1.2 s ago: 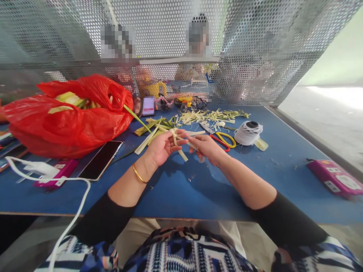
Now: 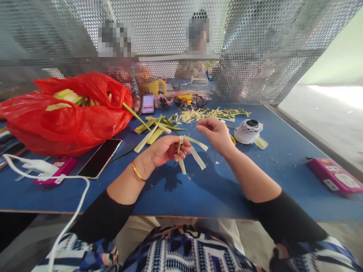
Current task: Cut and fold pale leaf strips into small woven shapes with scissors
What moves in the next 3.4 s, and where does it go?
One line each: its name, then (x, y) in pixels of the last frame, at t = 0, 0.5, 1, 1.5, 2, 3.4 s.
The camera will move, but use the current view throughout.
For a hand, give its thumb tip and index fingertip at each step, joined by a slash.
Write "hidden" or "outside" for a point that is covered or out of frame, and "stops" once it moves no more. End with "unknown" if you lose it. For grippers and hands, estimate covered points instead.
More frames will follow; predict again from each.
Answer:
right hand: (194, 129)/(195, 128) (193, 139)/(187, 138) (186, 139)/(187, 138) (185, 143)/(186, 145) (188, 138)/(190, 142) (194, 129)/(189, 130)

